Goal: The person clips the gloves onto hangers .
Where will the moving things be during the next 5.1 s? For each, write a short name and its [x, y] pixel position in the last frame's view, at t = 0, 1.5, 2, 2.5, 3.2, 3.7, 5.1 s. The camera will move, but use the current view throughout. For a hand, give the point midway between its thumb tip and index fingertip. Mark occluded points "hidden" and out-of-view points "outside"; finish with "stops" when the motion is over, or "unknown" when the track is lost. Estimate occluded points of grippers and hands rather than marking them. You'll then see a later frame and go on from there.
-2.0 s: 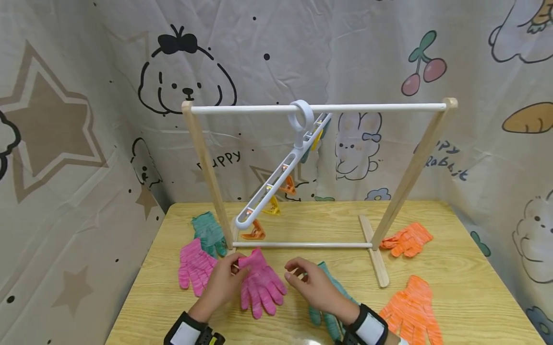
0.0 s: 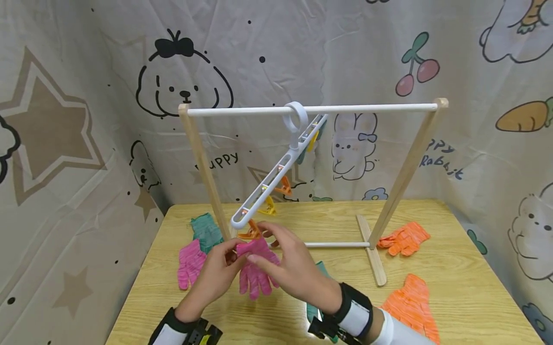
pink knit glove: [257, 265] [256, 271] [254, 273] [254, 273] [253, 270] [251, 272] [244, 267]
left hand: [247, 247] [245, 251] [244, 253] [245, 252] [242, 245] [240, 244] [235, 239]
right hand: [247, 237] [231, 234] [229, 236] [231, 233] [230, 232] [230, 233] [224, 233]

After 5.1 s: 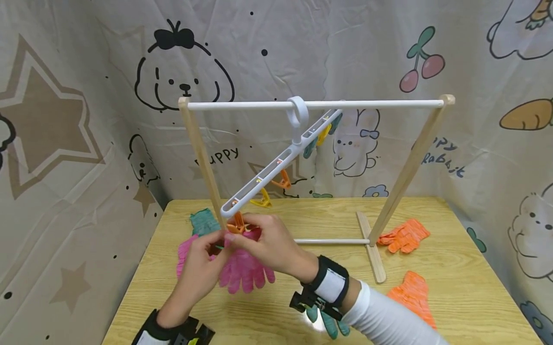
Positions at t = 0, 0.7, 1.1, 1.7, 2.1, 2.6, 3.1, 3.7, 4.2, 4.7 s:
pink knit glove: [245, 265] [234, 250] [231, 239] [225, 234] [220, 229] [220, 223] [220, 221] [236, 221] stops
left hand: [236, 236] [222, 224] [218, 218] [212, 209] [210, 204] [210, 201] [209, 200] [192, 188] [228, 160] [266, 119]
right hand: [224, 230] [240, 222] [270, 201] [294, 160] [293, 155] [298, 149] [297, 152] [295, 153] stops

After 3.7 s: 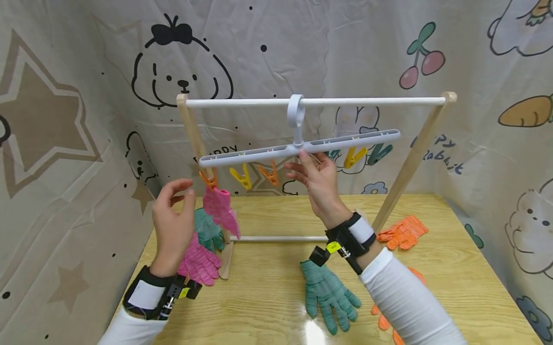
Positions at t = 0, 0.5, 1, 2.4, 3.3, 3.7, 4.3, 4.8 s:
left hand: [191, 186] [228, 158] [266, 117] [297, 109] [301, 108] [300, 109] [291, 109] [285, 117]

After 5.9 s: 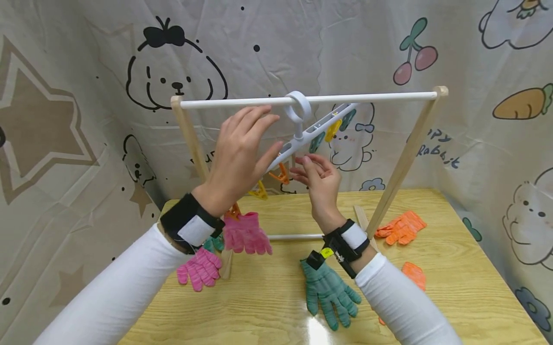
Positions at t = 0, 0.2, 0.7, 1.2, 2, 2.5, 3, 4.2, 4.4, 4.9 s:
left hand: [274, 133] [271, 138] [276, 170] [277, 209] [281, 238] [274, 249] [276, 262] [290, 282] [294, 283] [300, 281]
right hand: [298, 158] [301, 164] [299, 183] [298, 203] [295, 226] [293, 238] [292, 248] [314, 251] [317, 254] [318, 266]

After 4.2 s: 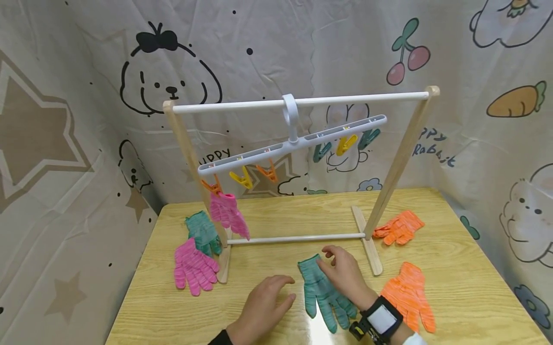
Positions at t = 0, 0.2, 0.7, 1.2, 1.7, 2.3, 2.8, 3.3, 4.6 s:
green knit glove: [323, 291] [323, 291] [323, 291] [321, 292] [319, 287] [312, 274] [307, 265] [299, 258] [289, 245]
left hand: [288, 284] [292, 286] [298, 283] [298, 278] [298, 265] [293, 252] [287, 242] [279, 233] [257, 211]
right hand: [312, 253] [315, 256] [317, 268] [315, 270] [314, 264] [309, 255] [307, 250] [299, 244] [289, 231]

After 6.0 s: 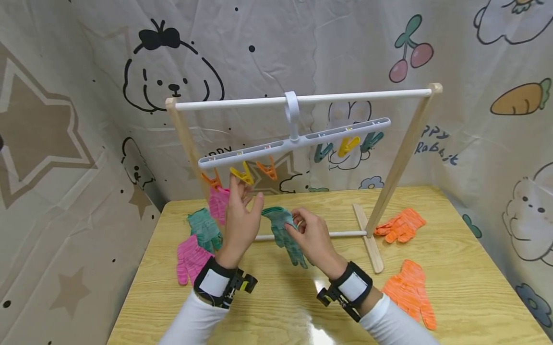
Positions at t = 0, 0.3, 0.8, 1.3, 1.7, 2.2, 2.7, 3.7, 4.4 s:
green knit glove: [285, 233] [282, 230] [278, 227] [278, 225] [276, 222] [274, 222] [272, 221] [274, 218] [278, 217]
left hand: [247, 179] [246, 177] [239, 173] [242, 169] [248, 170] [251, 170] [250, 170] [253, 171] [252, 175]
right hand: [281, 219] [278, 218] [275, 215] [274, 213] [271, 211] [270, 212] [269, 210] [269, 206] [270, 205]

